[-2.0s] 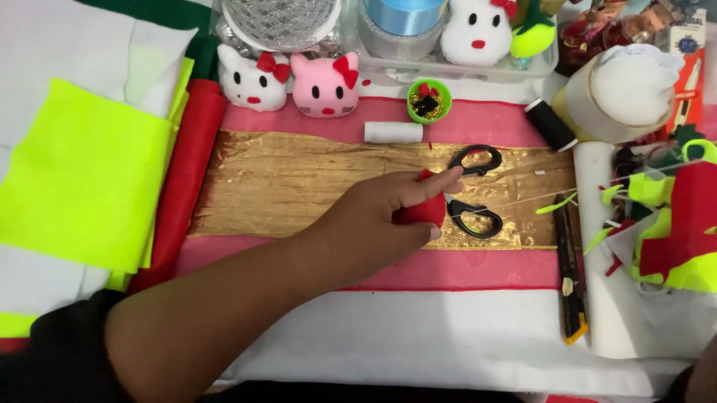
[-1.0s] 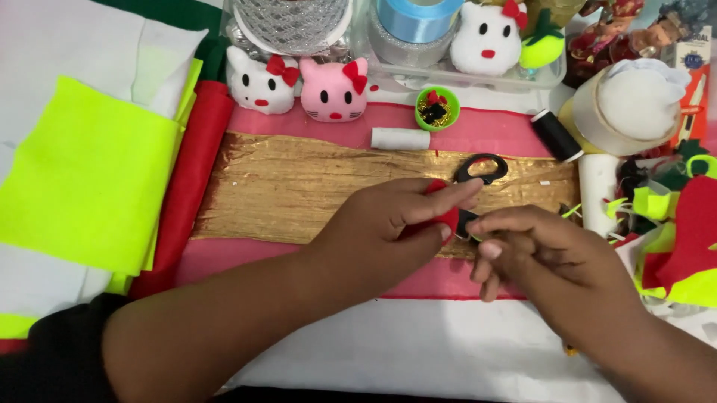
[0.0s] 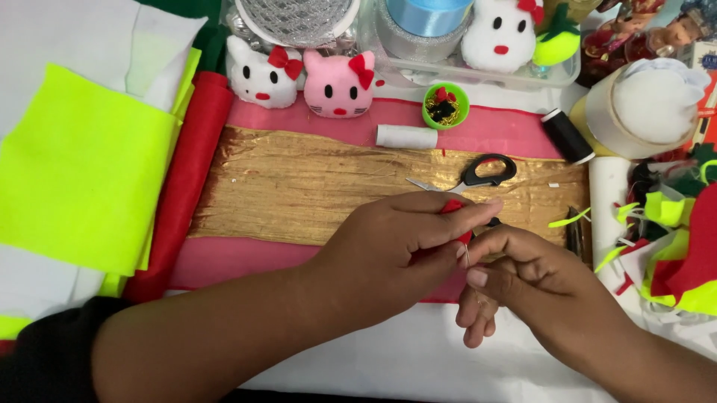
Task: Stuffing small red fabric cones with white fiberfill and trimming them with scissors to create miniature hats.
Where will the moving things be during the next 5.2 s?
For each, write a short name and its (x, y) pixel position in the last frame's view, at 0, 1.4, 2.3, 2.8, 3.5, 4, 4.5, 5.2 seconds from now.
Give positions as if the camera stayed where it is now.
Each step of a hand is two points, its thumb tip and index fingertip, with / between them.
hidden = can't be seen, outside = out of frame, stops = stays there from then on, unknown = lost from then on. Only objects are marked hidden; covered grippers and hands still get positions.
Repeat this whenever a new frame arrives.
small red felt cone: (455, 222) (465, 238) (465, 251) (468, 255) (457, 231) stops
sewing needle with white thread: (466, 255) (459, 277) hidden hidden (494, 231) stops
left hand: (458, 243)/(496, 207) (464, 257)/(505, 204) (464, 267)/(513, 214) (464, 272)/(518, 219) (459, 242)/(499, 198) (457, 244)/(502, 196) (461, 249)/(503, 198) (456, 251)/(502, 192)
right hand: (472, 273)/(462, 273) (493, 260)/(486, 257) unknown

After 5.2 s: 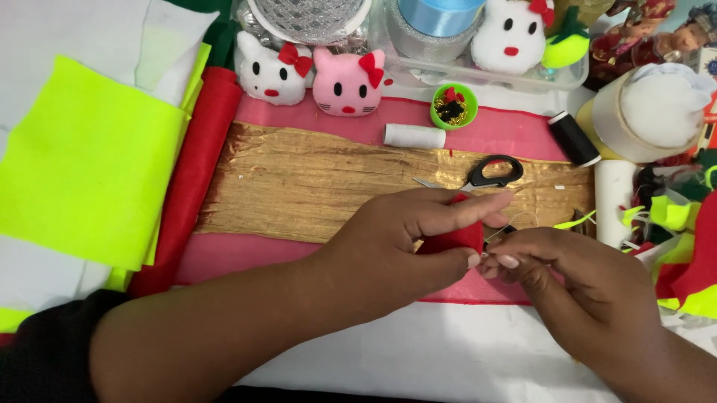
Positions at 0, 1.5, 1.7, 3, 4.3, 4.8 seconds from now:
small red felt cone: (462, 235) (460, 242) (461, 242) (456, 248) (448, 236) (450, 233)
left hand: (460, 254)/(507, 195) (459, 262)/(508, 198) (459, 262)/(508, 199) (468, 265)/(509, 205) (430, 252)/(492, 193) (438, 252)/(488, 182)
right hand: (524, 262)/(498, 253) (520, 264)/(496, 252) (519, 264)/(495, 253) (497, 277)/(475, 254) unknown

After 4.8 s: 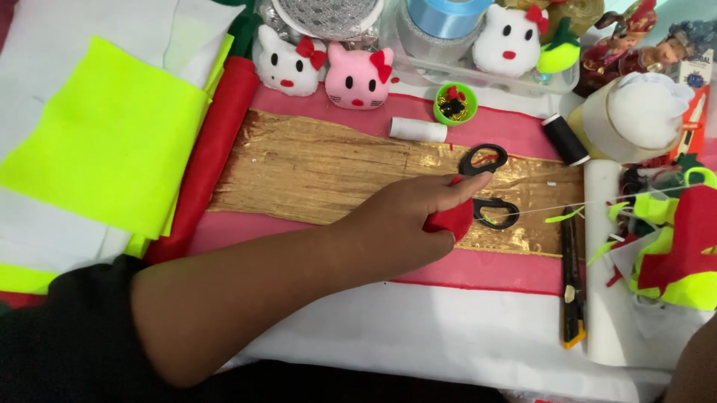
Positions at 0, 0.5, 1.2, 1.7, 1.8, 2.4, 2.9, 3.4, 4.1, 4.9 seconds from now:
small red felt cone: (453, 217) (448, 193) (460, 203) (461, 206) (459, 206) (459, 200) (457, 201) (459, 203) (460, 214) (472, 213)
sewing needle with white thread: hidden hidden (479, 233) (477, 234) (476, 234) (475, 232) (475, 232) (475, 232) (473, 235) (468, 247)
left hand: (441, 233)/(488, 171) (450, 206)/(489, 154) (459, 213)/(494, 167) (461, 217)/(502, 176) (460, 220)/(502, 169) (462, 221)/(497, 151) (452, 217)/(493, 156) (456, 218)/(494, 159) (465, 225)/(503, 170) (476, 223)/(505, 159)

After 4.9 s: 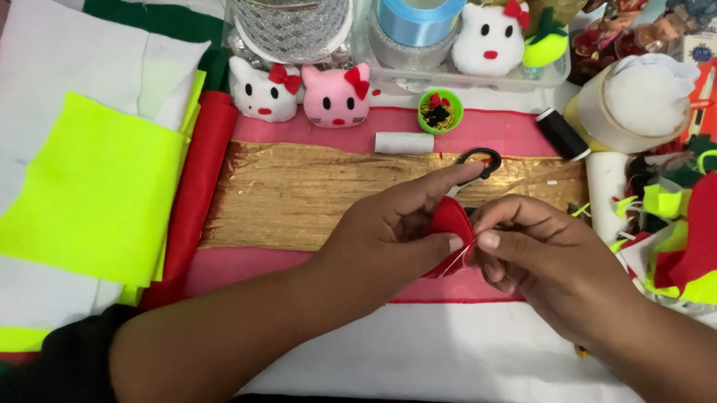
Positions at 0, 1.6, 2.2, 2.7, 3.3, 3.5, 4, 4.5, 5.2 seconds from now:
small red felt cone: (450, 229) (435, 219) (444, 227) (449, 231) (450, 231) (449, 232) (448, 232) (451, 234) (450, 238)
sewing needle with white thread: (456, 261) hidden (471, 237) (475, 242) stops
left hand: (454, 241)/(480, 170) (439, 234)/(468, 194) (443, 246)/(483, 193) (451, 253)/(491, 202) (453, 253)/(490, 203) (451, 253)/(489, 205) (451, 252)/(487, 202) (452, 254)/(488, 205) (455, 258)/(490, 206)

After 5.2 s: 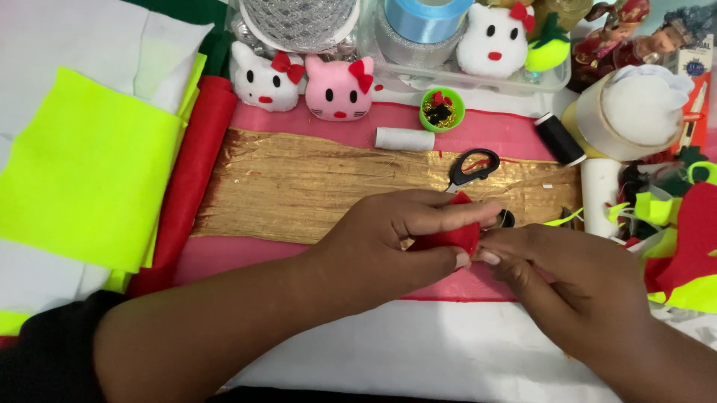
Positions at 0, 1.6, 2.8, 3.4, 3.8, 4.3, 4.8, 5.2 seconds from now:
small red felt cone: (455, 235) (449, 229) (435, 211) (456, 219) (464, 220) stops
sewing needle with white thread: (479, 246) hidden hidden (473, 250) (471, 258) stops
left hand: (459, 256)/(496, 205) (444, 245)/(492, 195) (428, 231)/(470, 184) (447, 243)/(486, 207) (464, 250)/(500, 225) stops
right hand: (506, 259)/(487, 247) (525, 233)/(527, 225) (669, 238)/(604, 253) (480, 264)/(473, 266) (474, 270)/(476, 278) stops

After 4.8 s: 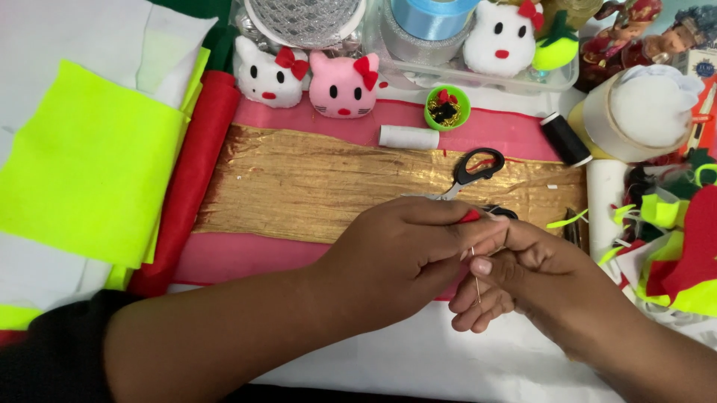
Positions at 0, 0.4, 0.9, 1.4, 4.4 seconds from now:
small red felt cone: (469, 218) (467, 216) (470, 221) (479, 235) (443, 214)
sewing needle with white thread: (473, 255) (471, 255) (473, 260) (478, 283) hidden
left hand: (467, 247)/(503, 228) (468, 246)/(502, 225) (466, 250)/(504, 229) (470, 260)/(520, 238) (448, 233)/(475, 179)
right hand: (473, 265)/(470, 270) (477, 268)/(475, 271) (473, 267)/(468, 270) (478, 262)/(470, 268) outside/(687, 137)

